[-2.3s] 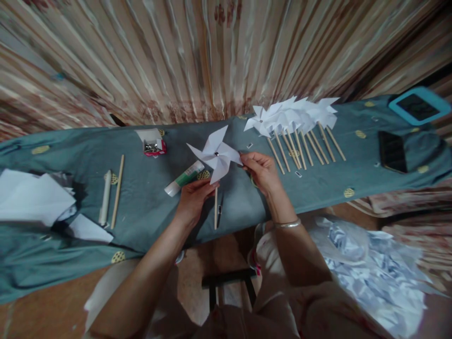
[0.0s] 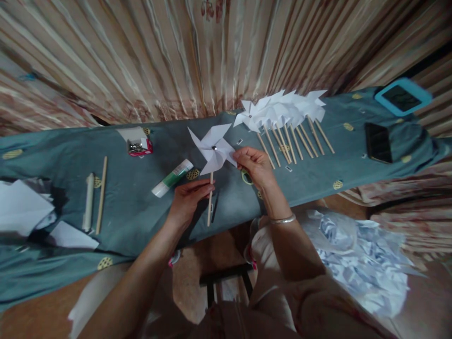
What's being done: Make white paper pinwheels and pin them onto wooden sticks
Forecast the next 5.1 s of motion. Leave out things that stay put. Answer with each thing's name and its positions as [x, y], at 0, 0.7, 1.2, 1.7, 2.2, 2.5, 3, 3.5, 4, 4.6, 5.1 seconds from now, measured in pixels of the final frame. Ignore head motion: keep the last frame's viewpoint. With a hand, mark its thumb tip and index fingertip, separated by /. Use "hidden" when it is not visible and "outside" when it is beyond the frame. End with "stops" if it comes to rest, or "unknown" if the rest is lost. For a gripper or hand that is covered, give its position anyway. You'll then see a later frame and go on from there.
right hand: [231, 155]/[235, 159] [228, 160]/[230, 165] [223, 165]/[227, 170] [217, 169]/[221, 173] [211, 173]/[217, 177] [223, 166]/[226, 174] [237, 148]/[239, 154] [233, 150]/[237, 156] [229, 153]/[233, 161] [225, 157]/[229, 165] [221, 161]/[226, 170]

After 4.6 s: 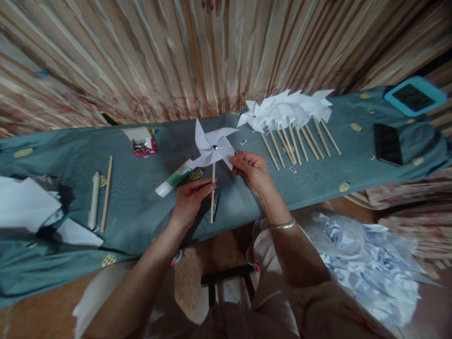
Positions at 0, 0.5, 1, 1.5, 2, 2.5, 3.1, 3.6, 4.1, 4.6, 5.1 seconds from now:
white paper pinwheel on a wooden stick: [214, 151] [214, 150] [215, 151] [216, 151] [214, 150] [222, 155] [219, 154] stops
right hand: [229, 157]/[233, 165] [225, 162]/[230, 170] [219, 166]/[225, 175] [212, 170]/[221, 176] [244, 154]/[238, 165] [244, 149]/[242, 155] [239, 152]/[238, 159] [234, 156]/[235, 165] [227, 161]/[231, 173] [220, 167]/[226, 176] [216, 168]/[218, 175]

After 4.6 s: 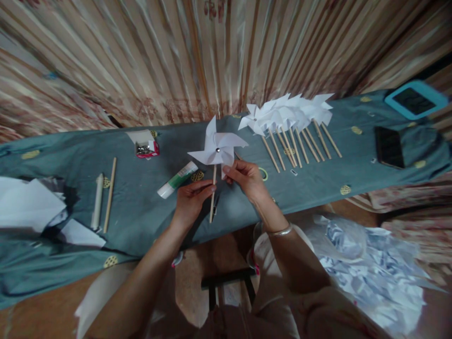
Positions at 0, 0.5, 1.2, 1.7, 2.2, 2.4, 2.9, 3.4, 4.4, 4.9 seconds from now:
white paper pinwheel on a wooden stick: [217, 153] [219, 154] [219, 154] [226, 159] [223, 157] [222, 157] [220, 156] [219, 155] [218, 152] [215, 153]
right hand: [221, 169]/[227, 178] [218, 171]/[219, 178] [245, 154]/[239, 166] [249, 150]/[246, 161] [243, 154]/[243, 165] [241, 155]/[243, 167] [235, 159]/[238, 172] [229, 164]/[231, 175] [217, 175]/[221, 186] [240, 174]/[244, 183]

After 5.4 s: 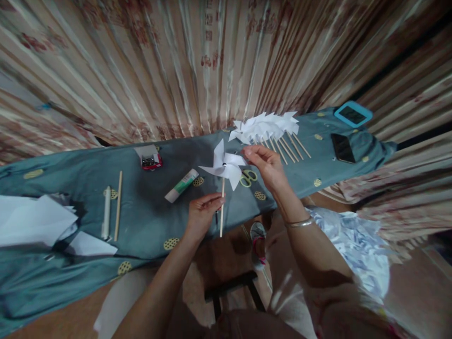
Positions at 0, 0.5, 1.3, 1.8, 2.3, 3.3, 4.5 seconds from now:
white paper pinwheel on a wooden stick: [224, 169] [223, 170] [221, 168] [220, 167] [219, 166] [203, 156] [216, 128]
left hand: [228, 199]/[224, 195] [227, 201]/[224, 197] [226, 198]/[223, 194] [225, 197]/[223, 193] [225, 196]/[222, 193] [216, 186]/[210, 183] [213, 185]/[210, 180]
right hand: [244, 153]/[244, 153] [235, 160]/[237, 162] [232, 162]/[234, 165] [229, 163]/[231, 166] [227, 165]/[229, 168] [215, 197]/[221, 197] [228, 176]/[233, 182]

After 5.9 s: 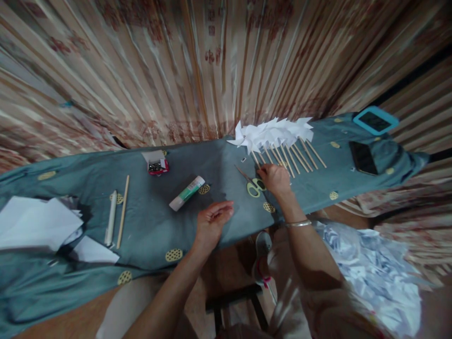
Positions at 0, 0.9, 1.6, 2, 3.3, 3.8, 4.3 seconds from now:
right hand: [259, 171]/[262, 174] [259, 173]/[262, 175] [264, 178]/[267, 180] [299, 175]/[301, 173] [349, 164]/[383, 169] unknown

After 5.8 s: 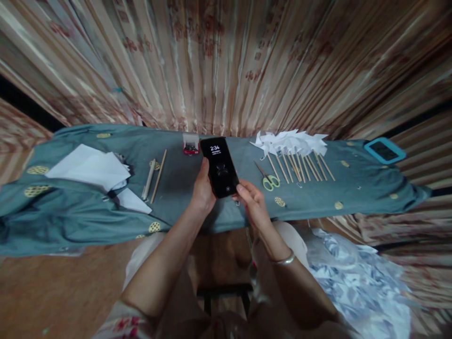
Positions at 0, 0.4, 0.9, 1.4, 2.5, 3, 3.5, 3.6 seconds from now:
black smartphone: [220, 167] [237, 174] [237, 174] [237, 174] [245, 180] stops
right hand: [235, 186]/[234, 183] [237, 199]/[236, 196] [232, 197]/[235, 195] [239, 194]/[234, 193] [251, 193]/[244, 191] [251, 193]/[243, 191] [253, 193]/[247, 196] [255, 191]/[250, 197]

